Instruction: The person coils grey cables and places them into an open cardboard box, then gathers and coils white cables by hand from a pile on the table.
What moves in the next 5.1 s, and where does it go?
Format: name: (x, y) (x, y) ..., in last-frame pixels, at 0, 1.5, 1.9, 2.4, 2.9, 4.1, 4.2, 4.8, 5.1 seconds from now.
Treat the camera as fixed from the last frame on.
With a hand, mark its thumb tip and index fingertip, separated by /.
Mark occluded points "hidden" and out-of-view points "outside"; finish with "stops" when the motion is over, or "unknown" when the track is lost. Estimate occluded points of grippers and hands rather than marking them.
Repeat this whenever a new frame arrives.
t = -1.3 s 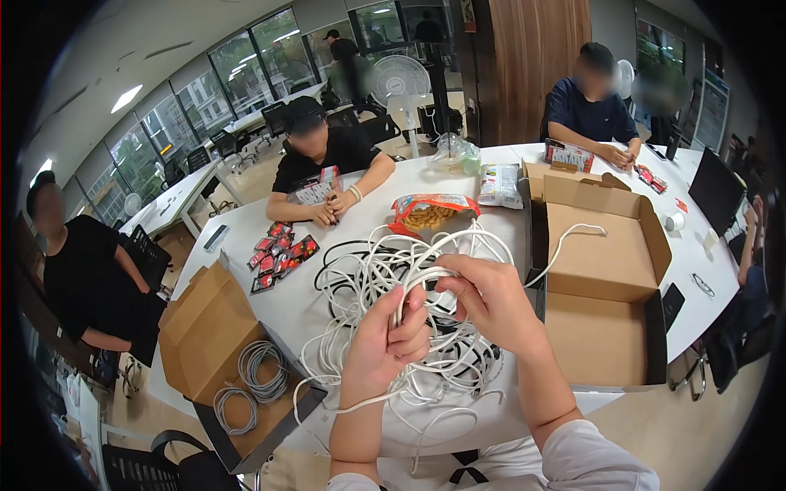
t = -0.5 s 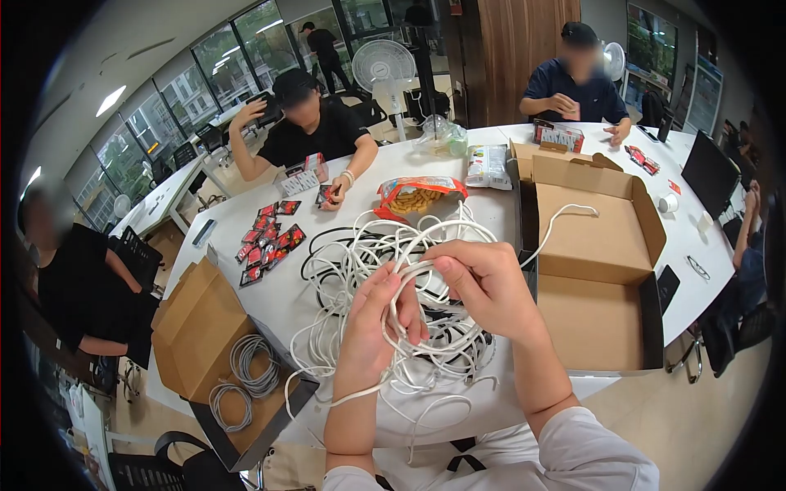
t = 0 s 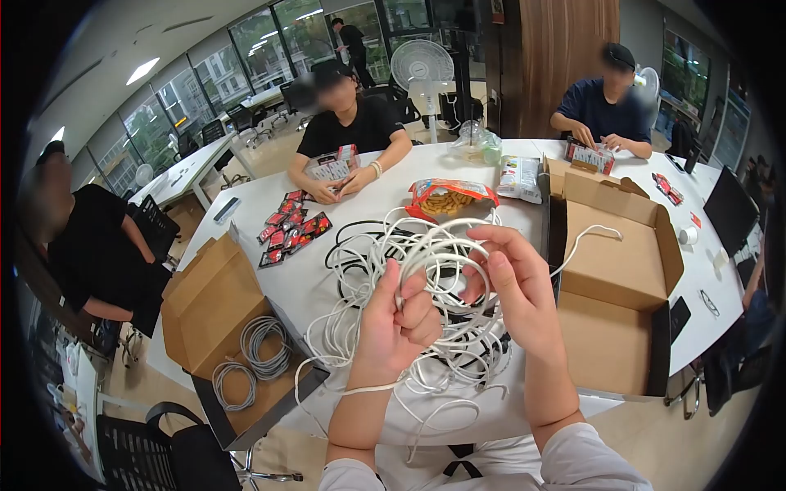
white cable coil: (445, 268) (458, 272) (446, 270) (468, 292) (456, 274) (458, 269) (454, 269) (465, 346) (476, 315)
left hand: (383, 259)/(403, 298) (407, 286)/(425, 291) (385, 266)/(404, 301) (417, 276)/(427, 312) (372, 256)/(440, 260) (443, 281)/(421, 247) (434, 278)/(434, 268) (423, 297)/(425, 339) (443, 306)/(448, 330)
right hand: (494, 252)/(473, 239) (503, 246)/(480, 226) (486, 257)/(481, 230) (485, 259)/(472, 287) (507, 225)/(499, 266) (523, 234)/(505, 271) (519, 233)/(502, 272) (549, 235)/(473, 197) (511, 255)/(509, 266)

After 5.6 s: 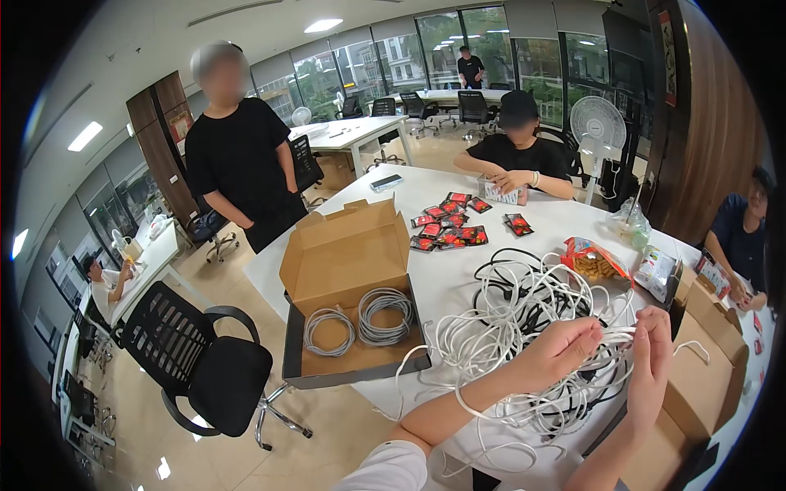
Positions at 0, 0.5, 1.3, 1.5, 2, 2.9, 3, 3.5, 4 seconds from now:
white cable coil: (612, 347) (608, 338) (605, 329) (609, 330) (624, 327) (648, 318) (632, 319) (611, 337) (606, 331)
left hand: (600, 335)/(590, 351) (584, 316)/(580, 343) (574, 302)/(579, 330) (578, 306)/(585, 332) (584, 309)/(607, 298) (604, 366)/(589, 257) (607, 359)/(592, 259) (598, 345)/(610, 358) (588, 330)/(593, 361)
right hand: (644, 327)/(636, 337) (649, 328)/(624, 339) (649, 323)/(633, 316) (653, 319)/(635, 312) (673, 318)/(655, 318) (687, 316)/(674, 308) (672, 314)/(660, 305) (642, 321)/(626, 321) (652, 319)/(621, 320)

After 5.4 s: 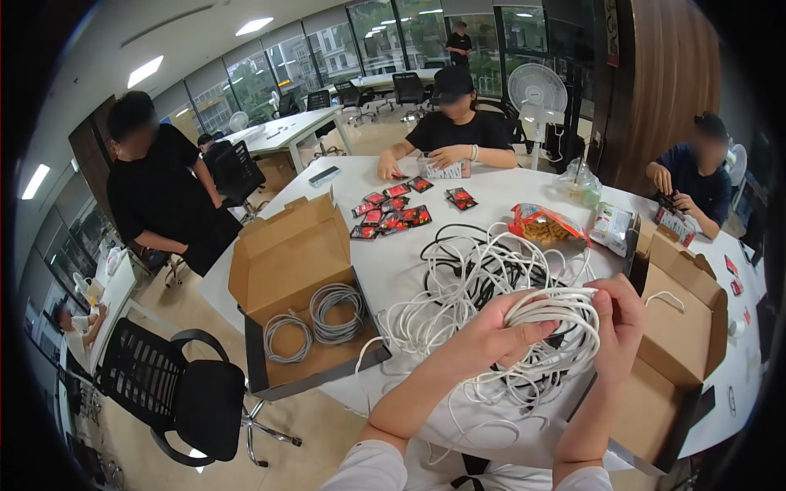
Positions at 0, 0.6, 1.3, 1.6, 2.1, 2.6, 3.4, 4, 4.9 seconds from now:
white cable coil: (553, 329) (489, 255) (524, 267) (544, 271) (552, 300) (516, 278) (524, 278) (528, 292) (501, 318)
left hand: (551, 324)/(561, 312) (431, 235)/(444, 268) (468, 246)/(487, 288) (486, 251)/(495, 292) (506, 265)/(508, 310) (462, 240)/(466, 271) (460, 248)/(472, 288) (471, 259)/(475, 304) (456, 295)/(465, 329)
right hand: (597, 290)/(589, 289) (573, 303)/(567, 282) (560, 308)/(569, 261) (568, 297)/(600, 245) (560, 284)/(577, 247) (561, 274)/(544, 288) (545, 325)/(573, 323) (567, 314)/(555, 286) (563, 328)/(557, 319)

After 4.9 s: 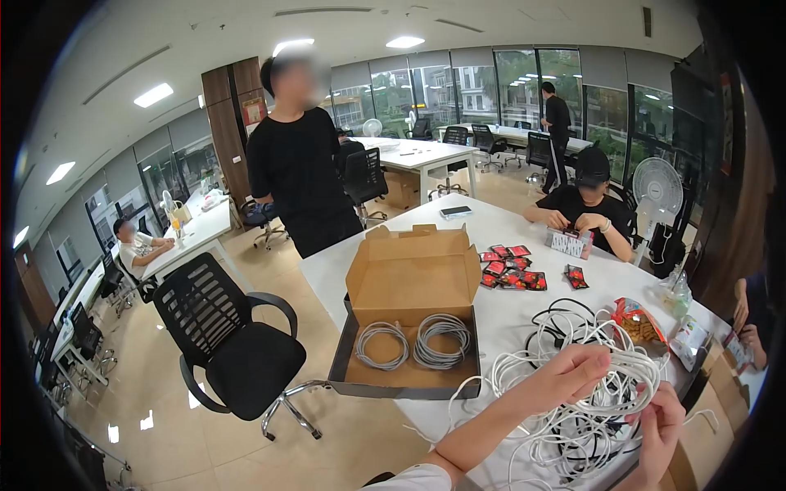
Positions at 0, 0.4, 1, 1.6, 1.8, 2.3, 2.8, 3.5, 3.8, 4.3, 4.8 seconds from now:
white cable coil: (617, 383) (618, 391) (628, 400) (640, 392) (637, 388) (635, 384) (629, 375) (632, 375) (631, 364) (634, 372) (643, 398)
left hand: (604, 356)/(594, 384) (596, 371)/(575, 398) (599, 370)/(621, 390) (610, 350)/(600, 390) (609, 348)/(601, 387) (563, 330)/(610, 375) (587, 324)/(610, 353) (618, 354)/(618, 351) (622, 358)/(615, 354) (628, 394)/(627, 387) (639, 408)/(637, 387)
right hand: (648, 403)/(646, 396) (632, 431)/(662, 363) (626, 441)/(619, 425) (648, 436)/(636, 421) (648, 429)/(645, 414) (659, 427)/(657, 403) (660, 423)/(655, 389) (654, 423)/(655, 374) (653, 402)/(650, 383) (638, 364)/(646, 367) (645, 361)/(649, 369)

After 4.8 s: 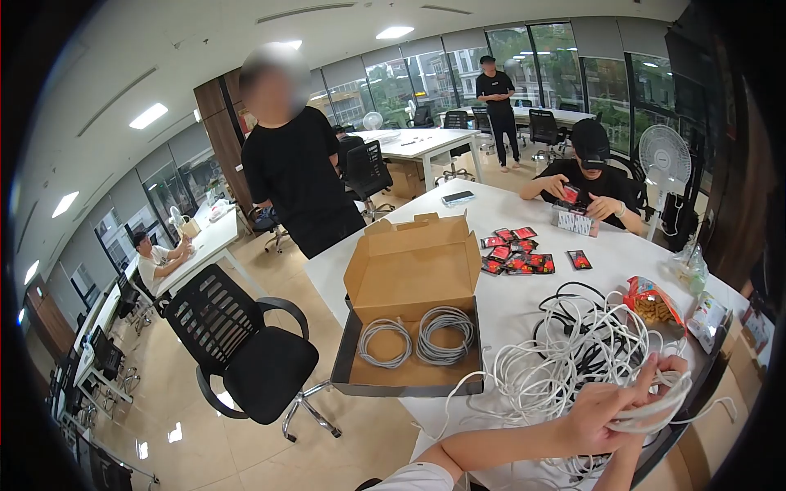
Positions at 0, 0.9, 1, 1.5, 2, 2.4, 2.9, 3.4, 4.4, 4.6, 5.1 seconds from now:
white cable coil: (651, 403) (631, 360) (631, 362) (630, 364) (625, 362) (621, 346) (617, 340) (616, 356) (621, 340) (626, 343) (638, 368)
left hand: (644, 417)/(642, 394) (587, 328)/(583, 351) (590, 328)/(585, 351) (600, 324)/(595, 348) (597, 313)/(594, 334) (596, 304)/(591, 332) (598, 303)/(596, 322) (582, 296)/(584, 335) (578, 297)/(585, 324) (586, 301)/(591, 329) (617, 324)/(611, 355)
right hand: (655, 358)/(660, 366) (639, 418)/(638, 391) (643, 402)/(638, 396) (651, 375)/(646, 386) (633, 374)/(639, 380) (636, 378)/(642, 363) (638, 380)/(639, 379) (642, 388)/(640, 370) (642, 380)/(645, 361) (647, 394)/(639, 377) (630, 443)/(644, 400)

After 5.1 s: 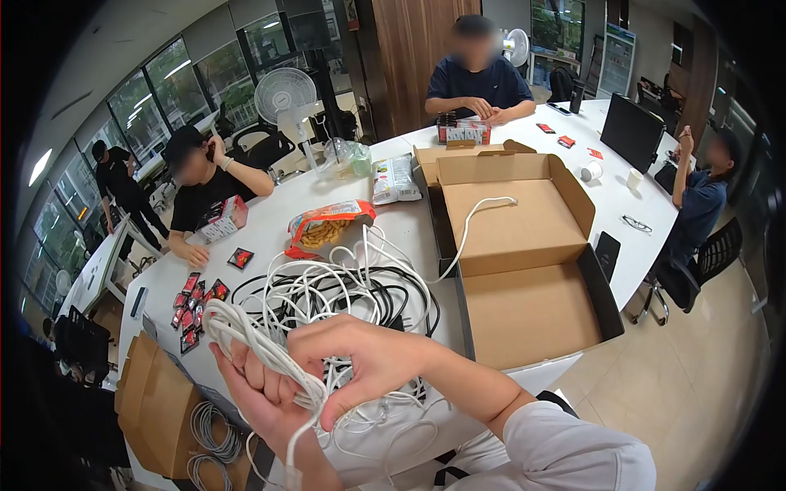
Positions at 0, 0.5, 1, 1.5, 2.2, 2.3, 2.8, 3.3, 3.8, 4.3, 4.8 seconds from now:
white cable coil: (264, 358) (242, 378) (249, 369) (254, 327) (261, 333) (262, 336) (261, 348) (240, 348) (226, 339) (222, 346) (230, 361)
left hand: (217, 341)/(239, 370) (198, 436)/(250, 428) (202, 440)/(258, 425) (200, 377)/(247, 384) (250, 371)/(271, 381) (265, 381)/(278, 384) (278, 383)/(282, 349) (207, 380)/(240, 358) (193, 353)/(217, 363) (191, 367)/(219, 375) (196, 382)/(225, 390)
right hand: (332, 431)/(300, 379) (288, 369)/(288, 351) (283, 360)/(279, 349) (289, 337)/(287, 321) (300, 328)/(303, 317) (300, 327)/(302, 319) (291, 340)/(283, 332) (281, 352)/(265, 314) (291, 387)/(249, 333) (278, 396)/(262, 339) (283, 410)/(280, 351)

